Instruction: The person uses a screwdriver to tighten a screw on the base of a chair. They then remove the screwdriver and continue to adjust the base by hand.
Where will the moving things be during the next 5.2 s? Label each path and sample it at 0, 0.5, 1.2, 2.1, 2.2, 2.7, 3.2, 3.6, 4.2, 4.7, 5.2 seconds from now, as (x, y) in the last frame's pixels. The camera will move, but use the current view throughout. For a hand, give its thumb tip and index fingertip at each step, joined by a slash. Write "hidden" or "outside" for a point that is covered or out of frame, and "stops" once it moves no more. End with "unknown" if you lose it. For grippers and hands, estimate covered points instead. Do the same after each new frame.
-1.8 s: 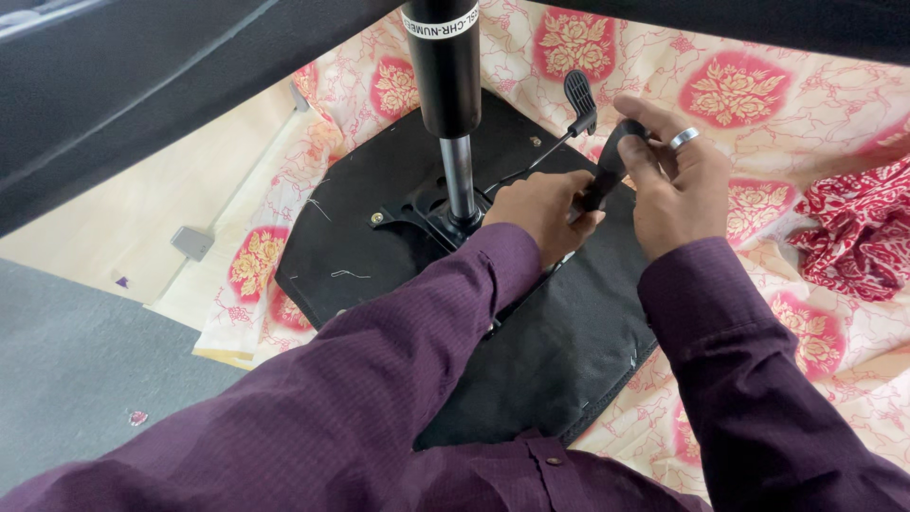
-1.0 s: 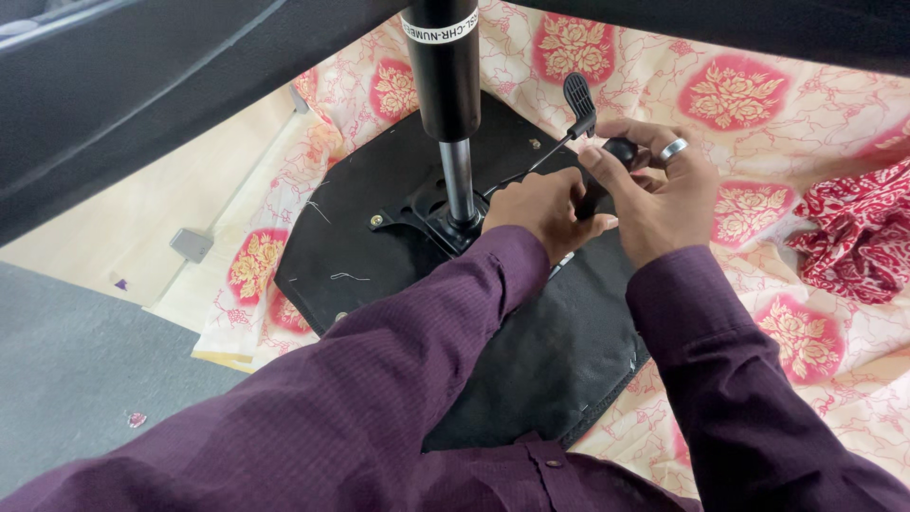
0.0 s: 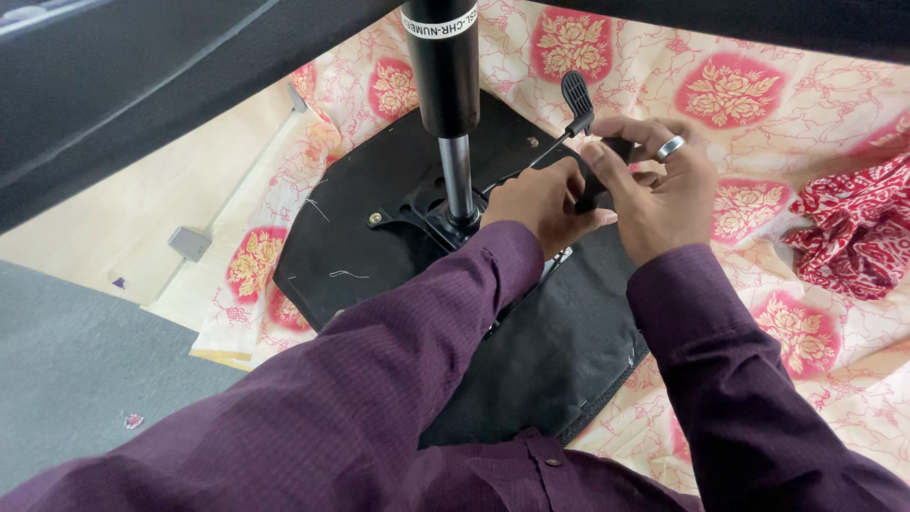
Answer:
right hand: (593, 149)/(603, 129) (601, 156)/(610, 128) (619, 142)/(612, 100) (600, 154)/(606, 125) (606, 150)/(603, 115) (584, 150)/(589, 130) (610, 139)/(601, 110) (618, 141)/(621, 102) (608, 141)/(610, 100) (623, 146)/(620, 105) (617, 149)/(613, 108)

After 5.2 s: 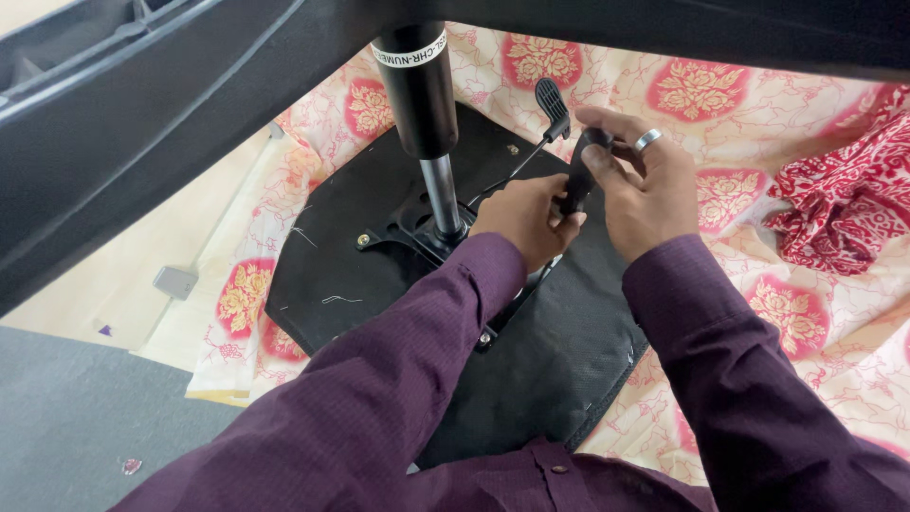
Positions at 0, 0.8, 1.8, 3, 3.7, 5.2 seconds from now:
black-handled screwdriver: (574, 193) (571, 193) (571, 196) (574, 187) (559, 205) (643, 283)
left hand: (579, 222)/(569, 204) (588, 218)/(571, 199) (585, 222)/(565, 200) (589, 208)/(567, 190) (575, 222)/(566, 204) (541, 253)/(544, 236)
right hand: (589, 154)/(581, 114) (568, 151)/(577, 127) (567, 155)/(573, 133) (587, 154)/(581, 118) (560, 197)/(564, 148) (698, 276)/(742, 297)

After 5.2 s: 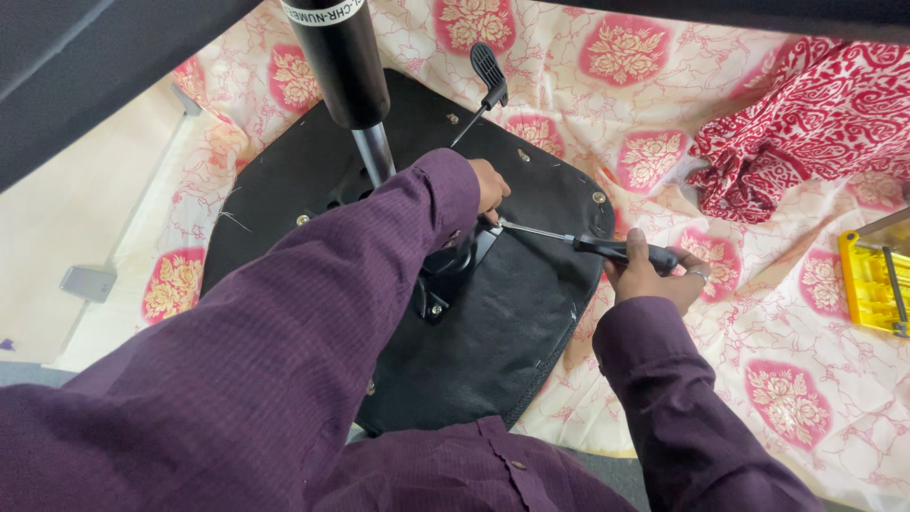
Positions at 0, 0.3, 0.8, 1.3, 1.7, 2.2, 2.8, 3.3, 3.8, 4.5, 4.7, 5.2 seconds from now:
black-handled screwdriver: (586, 243) (581, 244) (576, 246) (578, 247) (581, 253) (587, 256) (593, 236) (599, 217) (595, 209) (586, 202) (584, 200) (586, 184)
left hand: (490, 221)/(492, 203) (488, 223)/(486, 206) (527, 229)/(502, 205) (521, 237)/(495, 219) (523, 232)/(493, 218) (514, 232)/(503, 216) (503, 227)/(498, 217) (505, 219)/(506, 215) (508, 219)/(508, 215) (501, 213)/(507, 218) (501, 211)/(506, 217) (490, 226)/(502, 221)
right hand: (636, 233)/(675, 250) (624, 232)/(651, 240) (621, 242)/(644, 248) (624, 243)/(643, 247) (630, 255)/(631, 256) (634, 255)/(639, 254) (648, 244)/(651, 238) (653, 207)/(679, 217) (659, 195)/(682, 198) (638, 176)/(667, 167) (635, 173)/(660, 161) (624, 155)/(670, 136)

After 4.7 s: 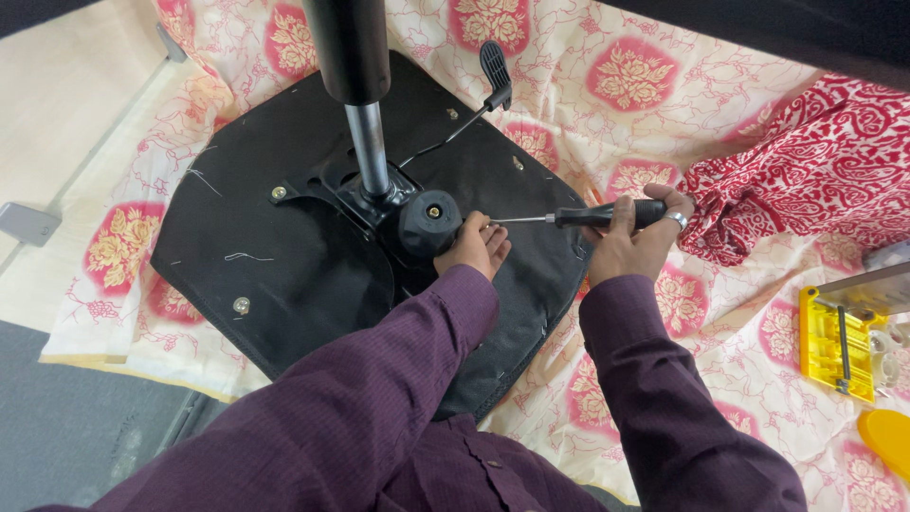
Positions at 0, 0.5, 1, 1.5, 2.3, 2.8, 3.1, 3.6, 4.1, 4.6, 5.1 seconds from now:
black-handled screwdriver: (570, 218) (575, 202) (564, 192) (557, 188) (548, 183) (539, 171) (536, 176) (542, 180) (545, 181) (533, 170) (534, 171)
left hand: (486, 216)/(489, 223) (471, 229)/(483, 226) (474, 218)/(485, 221) (475, 219)/(481, 222) (480, 222)/(482, 222) (489, 235)/(481, 219) (489, 226)/(482, 216) (489, 229)/(484, 218) (492, 237)/(485, 218) (487, 226)/(482, 219) (489, 227)/(483, 220)
right hand: (623, 199)/(650, 191) (618, 179)/(665, 167) (590, 153)/(647, 148) (575, 151)/(631, 145) (559, 144)/(612, 133) (559, 144)/(594, 100) (561, 156)/(590, 113) (563, 131)/(604, 123) (573, 131)/(616, 125) (546, 130)/(579, 90) (546, 129)/(577, 96)

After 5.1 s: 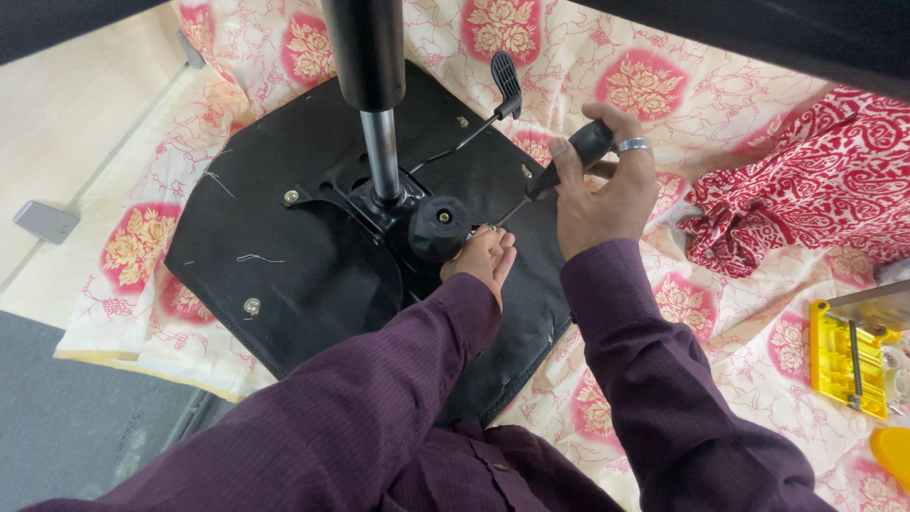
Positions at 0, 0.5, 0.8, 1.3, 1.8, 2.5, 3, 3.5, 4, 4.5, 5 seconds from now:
black-handled screwdriver: (545, 181) (550, 185) (566, 187) (589, 184) (571, 202) (564, 194) (597, 195) (586, 214) (461, 242) (427, 251) (432, 248)
brass-coloured screw: (495, 228) (496, 229) (496, 228) (492, 231) (493, 229) hidden hidden (525, 286) (504, 288) hidden hidden
left hand: (498, 235)/(492, 228) (499, 237)/(494, 228) (499, 243)/(496, 229) (505, 246)/(488, 231) (507, 240)/(497, 225) (500, 235)/(499, 237) (514, 273)/(511, 266) (523, 311)/(516, 295) (418, 316)/(392, 277) (402, 315)/(393, 286) (406, 315)/(400, 295)
right hand: (558, 141)/(588, 110) (580, 147)/(601, 110) (611, 150)/(637, 108) (638, 147)/(671, 113) (611, 169)/(646, 148) (597, 161)/(623, 132) (644, 159)/(679, 135) (637, 176)/(680, 145) (489, 223)/(520, 183) (448, 226)/(478, 186) (452, 225)/(477, 182)

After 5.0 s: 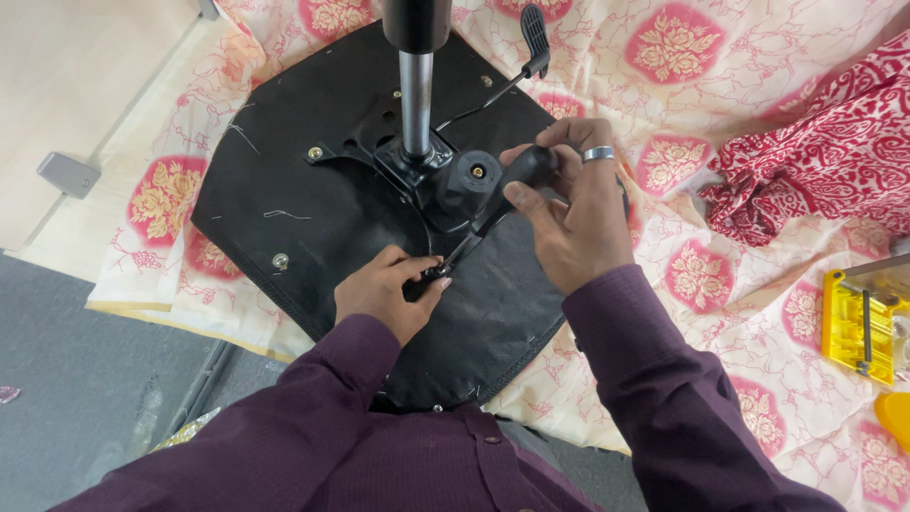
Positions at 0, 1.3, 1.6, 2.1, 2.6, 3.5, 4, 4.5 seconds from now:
black-handled screwdriver: (491, 213) (471, 227) (467, 221) (467, 220) (464, 217) (453, 218) (448, 208) (476, 199)
right hand: (511, 189)/(544, 143) (465, 205)/(501, 165) (465, 206)/(475, 157) (462, 200)/(461, 144) (462, 186)/(460, 132) (439, 186)/(449, 143) (450, 179)/(440, 132) (483, 179)/(492, 109)

